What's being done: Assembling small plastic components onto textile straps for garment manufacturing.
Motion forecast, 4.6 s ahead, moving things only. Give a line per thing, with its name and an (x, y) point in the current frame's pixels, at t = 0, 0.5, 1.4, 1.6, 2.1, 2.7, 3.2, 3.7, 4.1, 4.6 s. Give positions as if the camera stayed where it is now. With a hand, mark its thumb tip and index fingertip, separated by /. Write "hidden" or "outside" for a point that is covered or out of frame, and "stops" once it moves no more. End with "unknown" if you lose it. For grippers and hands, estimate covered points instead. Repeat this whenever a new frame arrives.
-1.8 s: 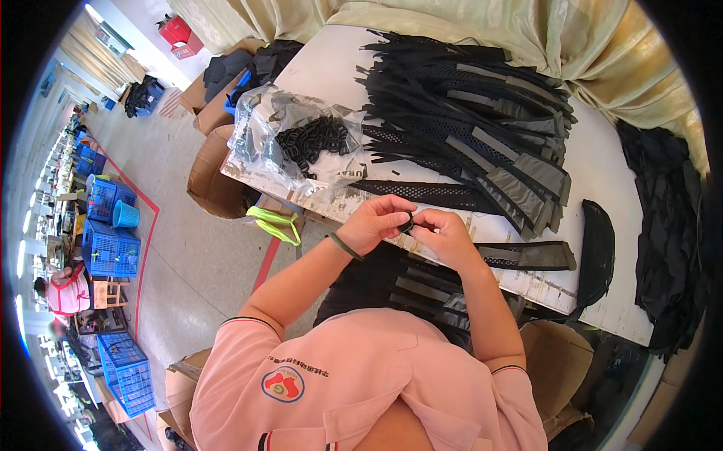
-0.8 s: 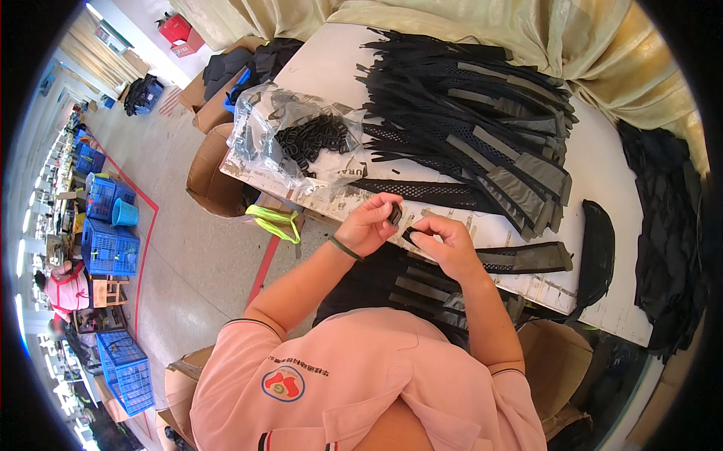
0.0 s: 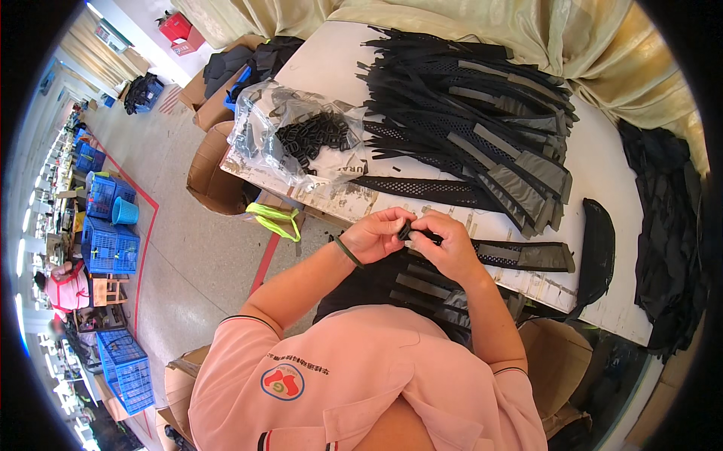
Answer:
black and grey mesh strap: (493, 254) (490, 254) (491, 252) (488, 249) (485, 239) (489, 245) (463, 273) (433, 283) stops
black and grey mesh strap: hidden hidden hidden hidden hidden hidden (474, 166) (449, 197) (458, 230) (477, 247)
small black plastic buckle: (404, 229) (409, 223) (409, 217) (415, 217) (418, 226) (417, 239) (368, 251) hidden hidden hidden
left hand: (401, 220)/(410, 216) (403, 216)/(414, 211) (403, 210)/(404, 215) (413, 215)/(412, 218) (416, 218)/(410, 215) (416, 247)/(414, 231) (370, 261)/(371, 248) (413, 180)/(429, 193) (396, 184)/(404, 183) (345, 163)/(346, 156)
right hand: (417, 238)/(417, 234) (418, 229)/(419, 226) (417, 232)/(417, 229) (421, 229)/(420, 224) (418, 234)/(435, 225) (431, 231)/(432, 226) (474, 193)/(482, 179) (480, 229)/(471, 218) (500, 245)/(498, 232) (406, 214)/(409, 209)

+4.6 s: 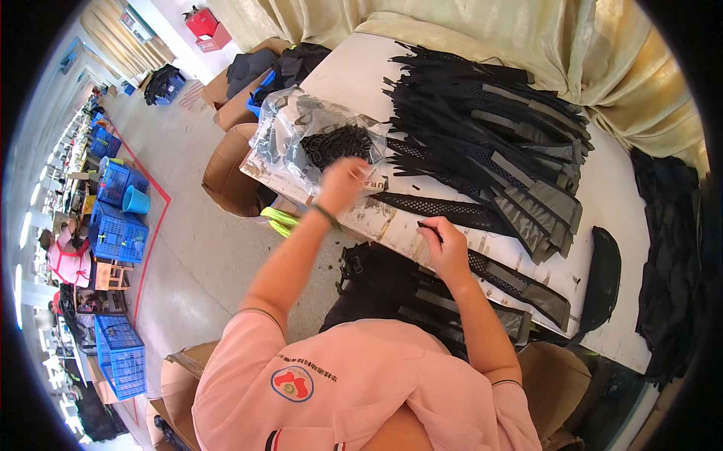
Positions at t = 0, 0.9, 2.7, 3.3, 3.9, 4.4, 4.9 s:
black and grey mesh strap: (488, 268) (505, 283) (509, 290) (509, 290) (497, 271) (501, 272) (507, 289)
small black plastic buckle: hidden (420, 217) (432, 236) (433, 226) (434, 233) (432, 249) (424, 278)
left hand: (365, 177)/(367, 170) (416, 221)/(420, 211) (417, 242)/(430, 231) (417, 223)/(424, 218) (425, 228)/(424, 225) (435, 258)/(437, 246) (424, 293)/(426, 277)
right hand: (422, 232)/(426, 227) (429, 229)/(422, 229) (438, 246)/(434, 246) (438, 244)/(438, 241) (430, 250)/(445, 239) (441, 244)/(456, 236) (444, 244)/(441, 245)

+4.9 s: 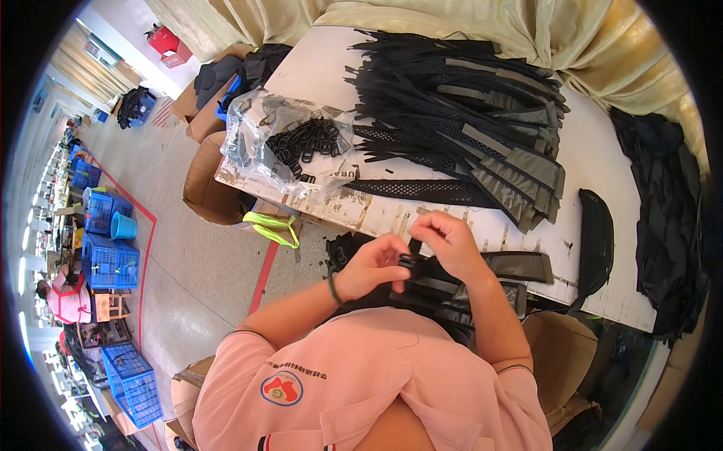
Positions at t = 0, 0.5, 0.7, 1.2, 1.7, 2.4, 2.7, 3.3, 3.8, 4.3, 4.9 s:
black and grey mesh strap: (493, 265) (429, 282) stops
black and grey mesh strap: (434, 191) (430, 197) (435, 197) (452, 233) (460, 233) (472, 243) (484, 243) (488, 262) (488, 263) (486, 263) (483, 261)
small black plastic buckle: (307, 178) (307, 178) (307, 178) (307, 178) (307, 178) hidden hidden (390, 204) (393, 207) stops
left hand: (409, 278)/(409, 261) (386, 248)/(389, 236) (397, 217)/(403, 201) (381, 209)/(385, 208) (382, 209)/(381, 209) (307, 180)/(306, 175) (310, 181)/(306, 176) (388, 208)/(387, 198) (390, 215)/(389, 202) (387, 217)/(387, 208) (387, 219)/(385, 212)
right hand: (423, 226)/(421, 226) (468, 201)/(463, 188) (471, 215)/(463, 200) (484, 235)/(479, 236) (508, 239)/(510, 238) (390, 227)/(387, 220) (397, 218)/(395, 216) (400, 217)/(396, 221) (406, 214)/(401, 217) (402, 217)/(397, 215) (398, 220)/(394, 217)

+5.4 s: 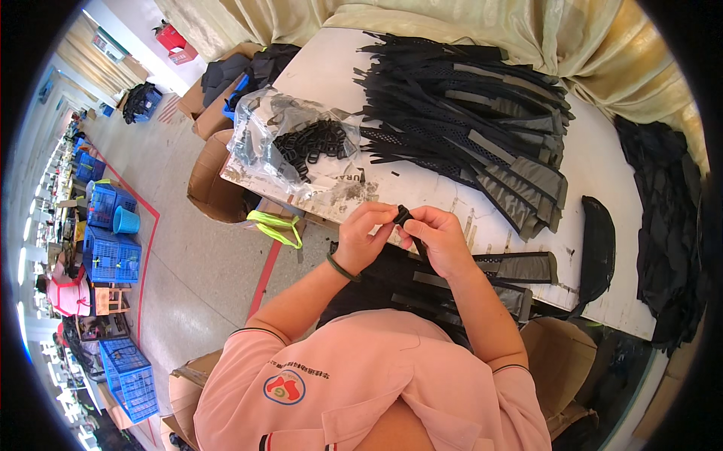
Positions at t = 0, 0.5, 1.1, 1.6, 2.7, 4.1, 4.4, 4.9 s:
black and grey mesh strap: (489, 266) (485, 261) (480, 246) (483, 244) (456, 287) (434, 287) stops
black and grey mesh strap: hidden hidden hidden hidden (500, 158) (485, 243) stops
small black plastic buckle: (402, 213) (406, 211) (411, 220) (409, 236) (344, 245) hidden hidden hidden
left hand: (393, 222)/(392, 217) (393, 210)/(400, 213) (403, 218)/(403, 217) (411, 249)/(413, 231) (354, 256)/(348, 239) (326, 159)/(327, 137) (326, 168)/(326, 155) (339, 178)/(330, 167)
right hand: (408, 225)/(405, 222) (414, 229)/(407, 225) (411, 234)/(425, 224) (425, 222)/(425, 221) (503, 159)/(507, 142) (404, 223)/(400, 221) (402, 223)/(402, 221) (401, 217)/(400, 218)

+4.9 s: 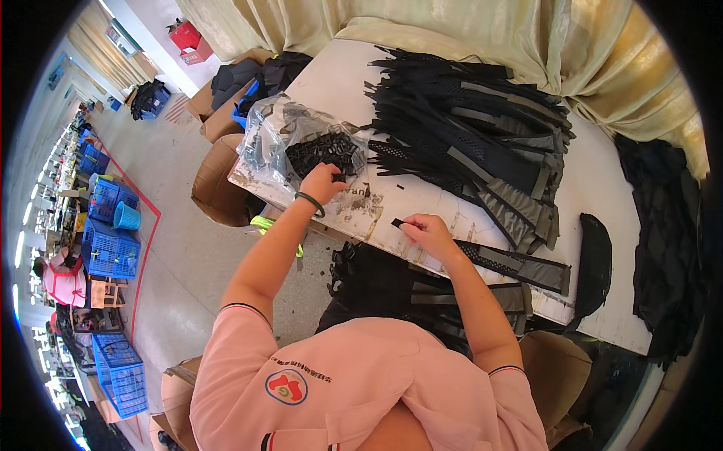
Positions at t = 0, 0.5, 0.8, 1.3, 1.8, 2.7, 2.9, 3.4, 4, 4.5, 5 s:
black and grey mesh strap: (488, 257) (489, 269) (490, 271) (488, 271) (484, 271) (483, 273) (485, 272) (481, 257) (480, 252) (484, 257) (443, 288)
small black plastic buckle: (338, 177) (389, 208) (401, 217) (410, 218) (412, 219) (410, 216) (410, 212) (412, 221) (416, 240) (411, 257) hidden
left hand: (345, 189)/(337, 177) (391, 213)/(392, 204) (398, 224)/(398, 214) (402, 227)/(404, 218) (402, 228)/(407, 220) (398, 225)/(401, 220) (400, 221)/(401, 212) (407, 219)/(405, 220) (413, 241)/(415, 233) (412, 267)/(415, 255) (361, 263)/(359, 252)
right hand: (405, 229)/(404, 230) (405, 229)/(404, 231) (415, 227)/(410, 230) (421, 226)/(412, 225) (415, 227)/(410, 226) (415, 227)/(413, 218) (413, 234)/(410, 223) (412, 243)/(414, 231) (417, 240)/(430, 237) (423, 232)/(421, 233) (495, 175)/(495, 158)

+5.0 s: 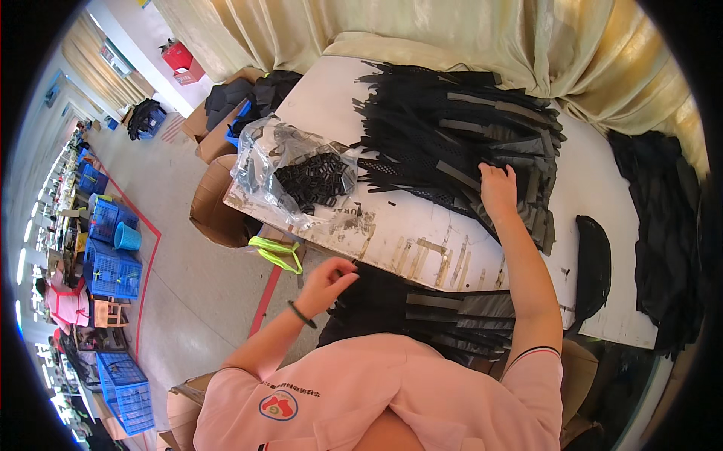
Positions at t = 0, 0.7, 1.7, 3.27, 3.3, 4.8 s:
black and grey mesh strap: (465, 178) (456, 210) (470, 268) (480, 278) stops
left hand: (355, 280)/(353, 269) (401, 186)/(412, 195) (336, 206)/(331, 202) (382, 243)/(392, 239) (383, 243)/(394, 239) (392, 246)/(398, 244)
right hand: (486, 184)/(485, 167) (477, 224)/(472, 217) (391, 240)/(388, 237) (403, 253)/(396, 255) (403, 254)/(396, 255) (404, 265)/(403, 261)

